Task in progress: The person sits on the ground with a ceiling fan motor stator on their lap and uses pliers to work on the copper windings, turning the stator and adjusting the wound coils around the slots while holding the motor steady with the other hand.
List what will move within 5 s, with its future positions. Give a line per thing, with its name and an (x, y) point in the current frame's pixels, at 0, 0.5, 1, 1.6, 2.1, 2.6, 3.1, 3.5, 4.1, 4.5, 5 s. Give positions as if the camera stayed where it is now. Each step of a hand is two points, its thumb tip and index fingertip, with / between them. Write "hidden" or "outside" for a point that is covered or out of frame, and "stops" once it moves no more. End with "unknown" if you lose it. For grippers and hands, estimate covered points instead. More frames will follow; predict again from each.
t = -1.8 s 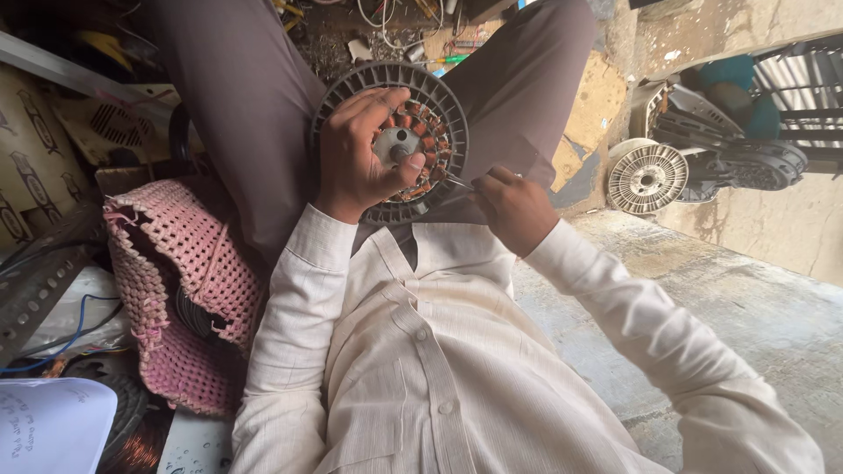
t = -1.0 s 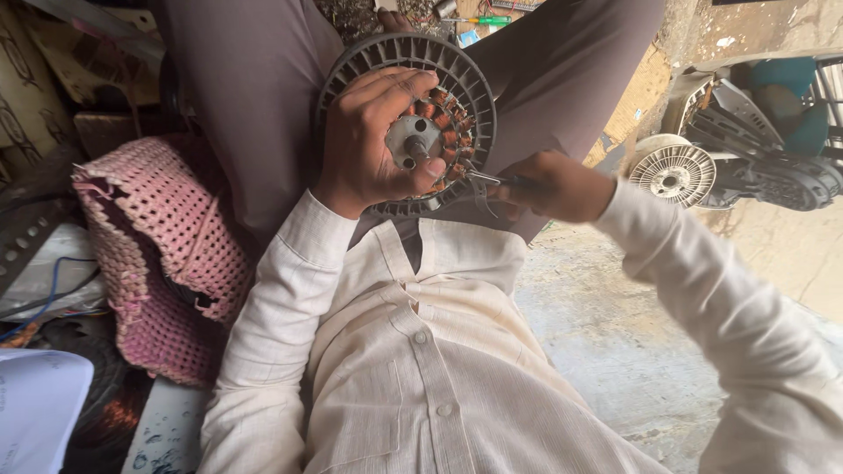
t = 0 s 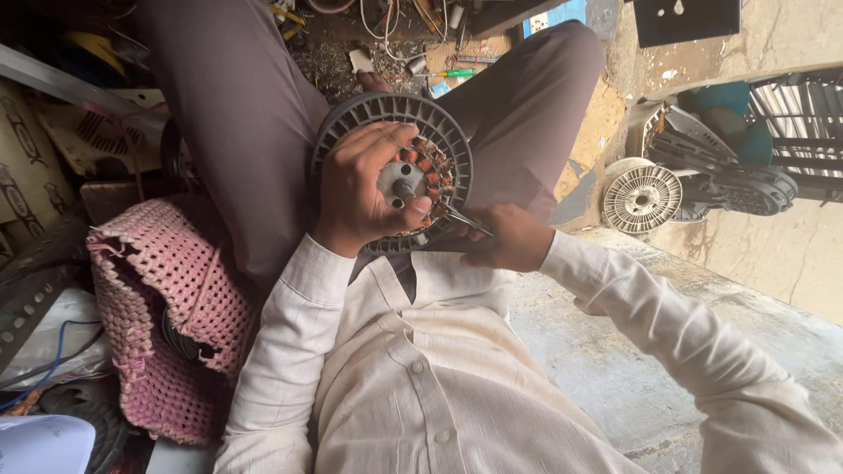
metal pliers with blue handles: (470, 222) (465, 221) (456, 227) (450, 220) (458, 221) (465, 219) (464, 215) (469, 215) (463, 212) (464, 208) (478, 215)
right hand: (471, 263)/(463, 232) (458, 251)/(462, 232) (447, 234)/(458, 230) (444, 224)/(455, 216) (458, 233)/(473, 220) (475, 234)/(475, 227) (474, 226)/(470, 219) (478, 229)/(475, 235) (466, 224)/(472, 219) (471, 218)/(473, 210) (477, 233)/(466, 217)

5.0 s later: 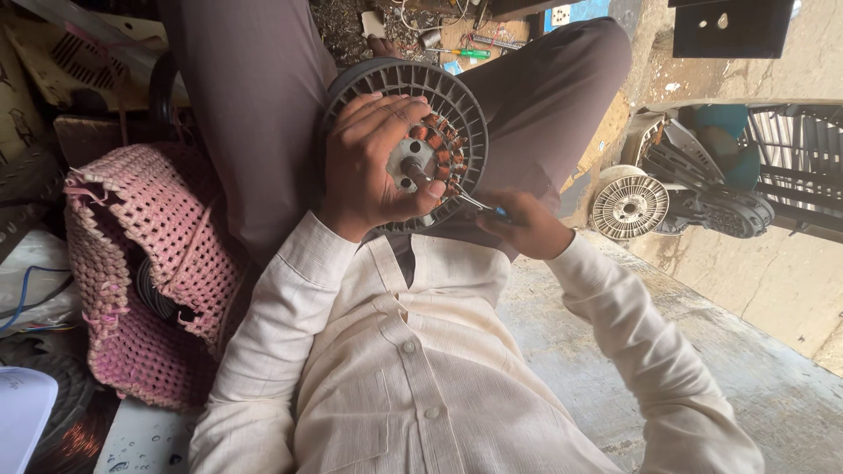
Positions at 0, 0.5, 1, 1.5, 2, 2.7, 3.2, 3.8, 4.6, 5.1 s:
fan motor stator with copper windings: (411, 162) (418, 158) (432, 155) (437, 143) (437, 128) (450, 132) (445, 150) (444, 206) stops
metal pliers with blue handles: (481, 205) (470, 205) (468, 210) (468, 212) (472, 227) (446, 233) (455, 207) (484, 200) (477, 48) (504, 104)
left hand: (445, 180)/(423, 107) (441, 180)/(419, 105) (424, 185)/(409, 106) (434, 190)/(410, 119) (434, 201)/(410, 123) (431, 193)/(401, 118) (430, 181)/(398, 104) (249, 171)/(331, 65) (442, 221)/(433, 136) (241, 159)/(331, 61)
right hand: (478, 223)/(468, 205) (449, 225)/(464, 216) (475, 215)/(491, 213) (473, 227)/(472, 212) (468, 233)/(456, 250) (438, 236)/(426, 230) (440, 222)/(441, 213) (487, 212)/(485, 203) (469, 45)/(466, 18) (492, 113)/(479, 94)

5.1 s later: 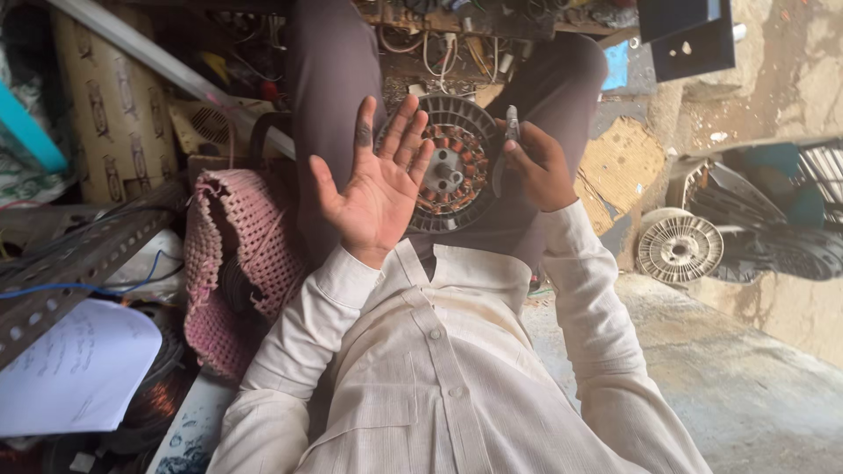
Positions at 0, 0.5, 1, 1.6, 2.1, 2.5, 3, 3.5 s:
metal pliers with blue handles: (512, 129) (522, 144) (497, 205) (497, 203) (500, 211) (497, 215) (497, 233) (485, 240)
left hand: (308, 158)/(373, 96) (481, 182)/(480, 120) (481, 167)/(475, 124) (476, 173)/(466, 136) (474, 176)/(469, 135) (471, 180)/(463, 145) (473, 195)/(465, 148) (476, 198)/(466, 144)
right hand: (502, 136)/(492, 123) (512, 159)/(521, 154) (499, 212)/(497, 213) (500, 213)/(500, 207) (497, 239)/(496, 199) (499, 256)/(483, 234) (491, 266)/(493, 251) (476, 248)/(485, 243)

